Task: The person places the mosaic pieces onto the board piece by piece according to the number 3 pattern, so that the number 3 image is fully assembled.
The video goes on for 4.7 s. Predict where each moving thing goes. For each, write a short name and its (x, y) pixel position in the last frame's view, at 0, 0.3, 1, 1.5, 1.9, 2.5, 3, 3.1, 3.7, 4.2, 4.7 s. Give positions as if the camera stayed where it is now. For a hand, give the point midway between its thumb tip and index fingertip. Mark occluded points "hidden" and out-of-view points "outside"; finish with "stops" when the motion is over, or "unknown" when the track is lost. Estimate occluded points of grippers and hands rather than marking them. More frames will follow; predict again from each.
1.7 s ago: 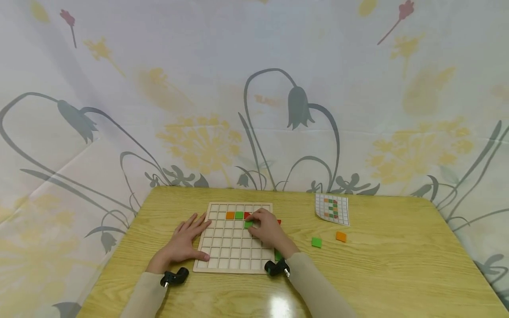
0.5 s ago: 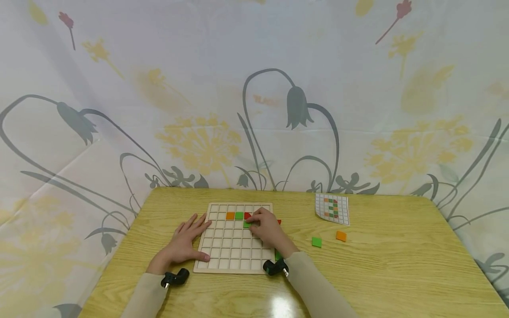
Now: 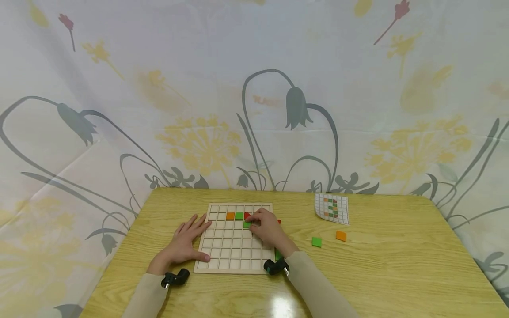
orange square tile: hidden hidden (279, 241) (279, 241) (279, 241) (279, 241) (280, 241) (280, 241) (282, 238) (282, 237) (272, 233)
right hand: (249, 224) (251, 222) (267, 218) (276, 229) (278, 240) (279, 238) (280, 242) (280, 241) (282, 240) (281, 238) (272, 234)

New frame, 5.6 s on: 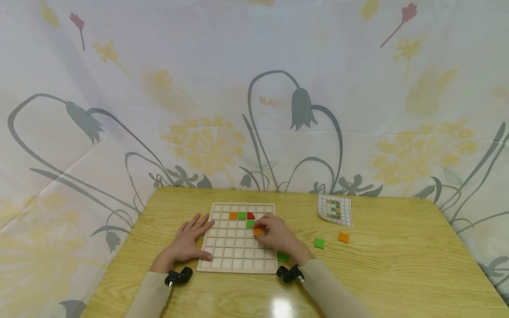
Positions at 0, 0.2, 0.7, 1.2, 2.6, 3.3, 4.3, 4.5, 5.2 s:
right hand: (257, 232) (254, 233) (251, 234) (253, 234) (252, 233) (257, 230) (275, 242) (277, 246) (281, 256)

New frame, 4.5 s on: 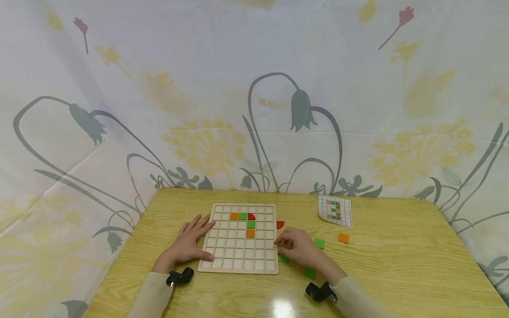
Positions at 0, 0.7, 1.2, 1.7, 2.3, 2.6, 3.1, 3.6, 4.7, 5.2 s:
green square tile: (283, 259) (284, 257) (284, 255) (281, 248) (269, 241) (261, 237) (247, 235) (242, 234) stops
right hand: (278, 246) (282, 256) (282, 255) (279, 248) (268, 241) (260, 238) (247, 235) stops

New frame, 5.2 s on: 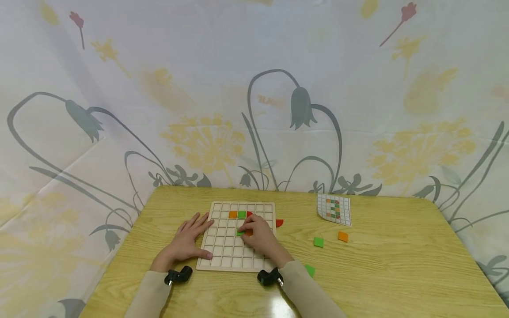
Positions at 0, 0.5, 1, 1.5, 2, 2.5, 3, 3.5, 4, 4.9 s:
right hand: (242, 233) (241, 234) (241, 233) (242, 231) (250, 232) (271, 243) (297, 260) (307, 273) (306, 271) (304, 267)

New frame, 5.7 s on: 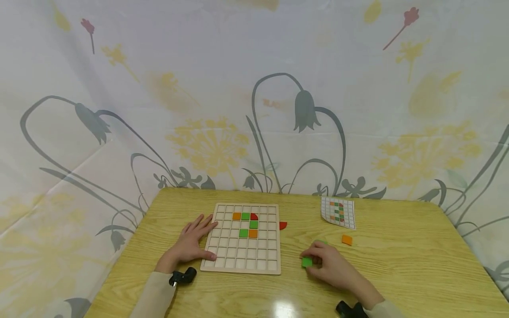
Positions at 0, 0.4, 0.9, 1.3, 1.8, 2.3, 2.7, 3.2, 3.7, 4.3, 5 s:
green square tile: (307, 262) (296, 258) (280, 250) (270, 245) (263, 243) (255, 242) stops
right hand: (304, 262) (294, 257) (279, 250) (269, 244) (262, 243) (254, 241) stops

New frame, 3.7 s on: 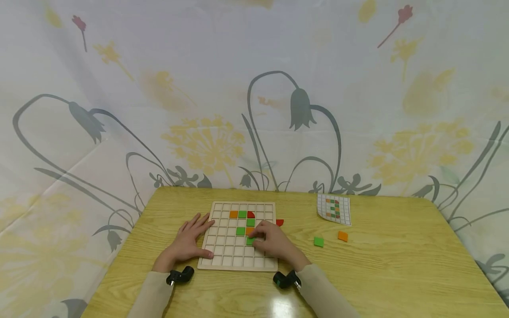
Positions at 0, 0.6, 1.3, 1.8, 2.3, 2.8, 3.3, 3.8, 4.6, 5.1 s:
right hand: (253, 240) (252, 240) (253, 239) (254, 236) (261, 232) (274, 229) (278, 224) stops

